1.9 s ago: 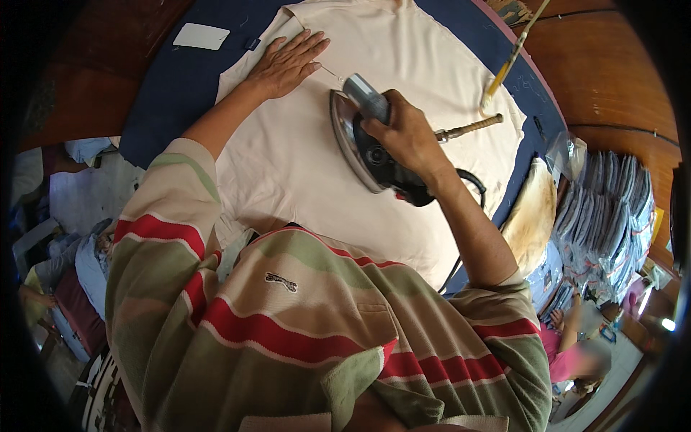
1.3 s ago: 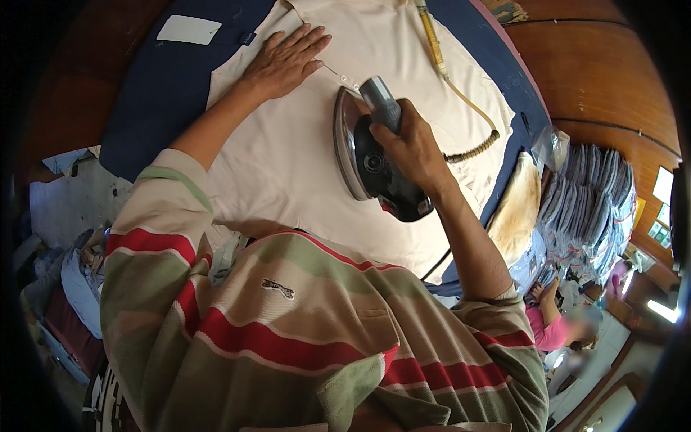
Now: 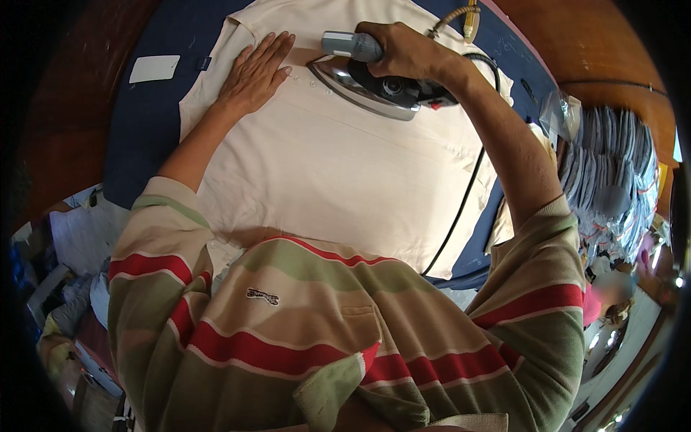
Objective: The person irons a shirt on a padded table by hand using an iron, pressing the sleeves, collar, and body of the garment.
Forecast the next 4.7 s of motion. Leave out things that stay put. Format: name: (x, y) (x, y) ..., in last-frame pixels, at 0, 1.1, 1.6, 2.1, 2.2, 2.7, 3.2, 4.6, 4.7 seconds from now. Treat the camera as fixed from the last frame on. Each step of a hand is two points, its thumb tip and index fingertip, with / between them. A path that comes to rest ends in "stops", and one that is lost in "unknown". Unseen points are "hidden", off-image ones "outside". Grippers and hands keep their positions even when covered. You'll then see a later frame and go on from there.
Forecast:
black and silver steam iron: (378, 84) (493, 152) (484, 152) (488, 200) (505, 190) (508, 162) (481, 177) (469, 166) (446, 152)
left hand: (285, 69)/(292, 38) (391, 159)/(415, 140) (420, 175)/(439, 162) (351, 93)/(356, 61) (415, 161)/(429, 145) (450, 167)/(452, 169) (311, 72)/(317, 49) (246, 56)/(240, 29) (204, 65)/(190, 43)
right hand: (373, 68)/(356, 43) (506, 143)/(508, 117) (492, 144)/(485, 121) (501, 208)/(495, 180) (516, 191)/(515, 163) (520, 159)/(523, 129) (494, 191)/(487, 168) (483, 165)/(480, 140) (458, 147)/(452, 120)

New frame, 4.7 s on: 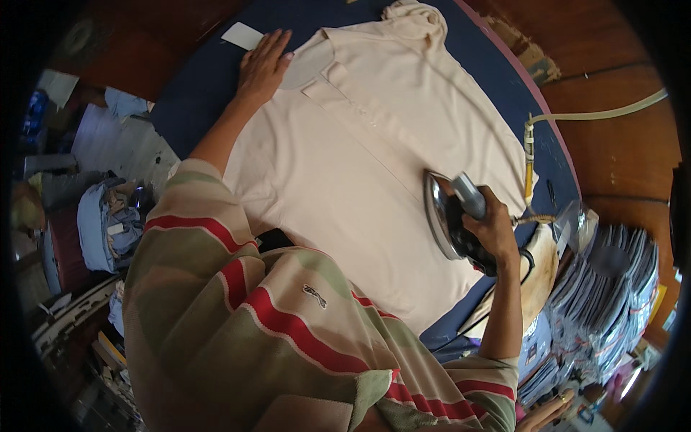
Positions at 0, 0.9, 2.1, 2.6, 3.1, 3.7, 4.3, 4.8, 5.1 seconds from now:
black and silver steam iron: (456, 219) (357, 70) (311, 134) (444, 314) (437, 298) (490, 332) (515, 298) (493, 182) (472, 147)
cream shirt: (373, 167) (364, 176) (372, 193) (371, 178) (371, 189) (388, 170) (371, 190) (380, 186) (373, 182)
left hand: (289, 58)/(288, 34) (258, 83)/(254, 87) (241, 137)/(236, 143) (234, 128)/(225, 123) (278, 214)/(282, 193) (289, 225)/(292, 216) (249, 246)/(249, 230) (404, 76)/(420, 76) (385, 63)/(394, 60)
right hand: (468, 217)/(471, 192) (369, 51)/(365, 29) (309, 117)/(318, 95) (461, 305)/(475, 297) (450, 285)/(462, 269) (512, 319)/(519, 312) (535, 278)/(552, 261) (502, 163)/(507, 141) (481, 137)/(479, 113)

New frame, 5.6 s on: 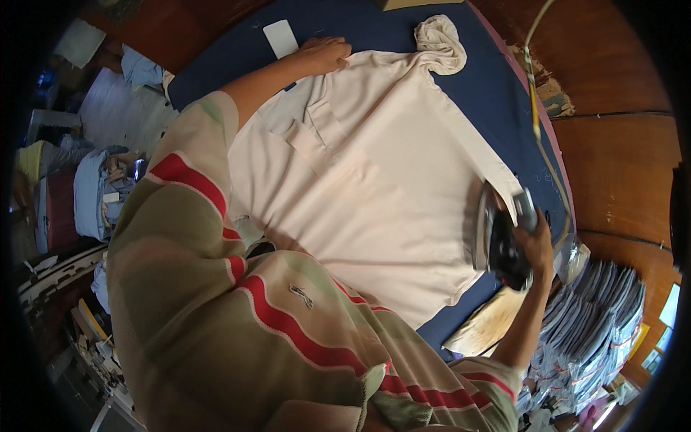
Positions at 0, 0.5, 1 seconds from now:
black and silver steam iron: (500, 235) (499, 334) (496, 342)
left hand: (346, 64)/(341, 57) (316, 96)/(320, 76) (317, 91)/(315, 72)
right hand: (516, 225)/(532, 205) (520, 329)/(524, 328) (481, 213)/(493, 203)

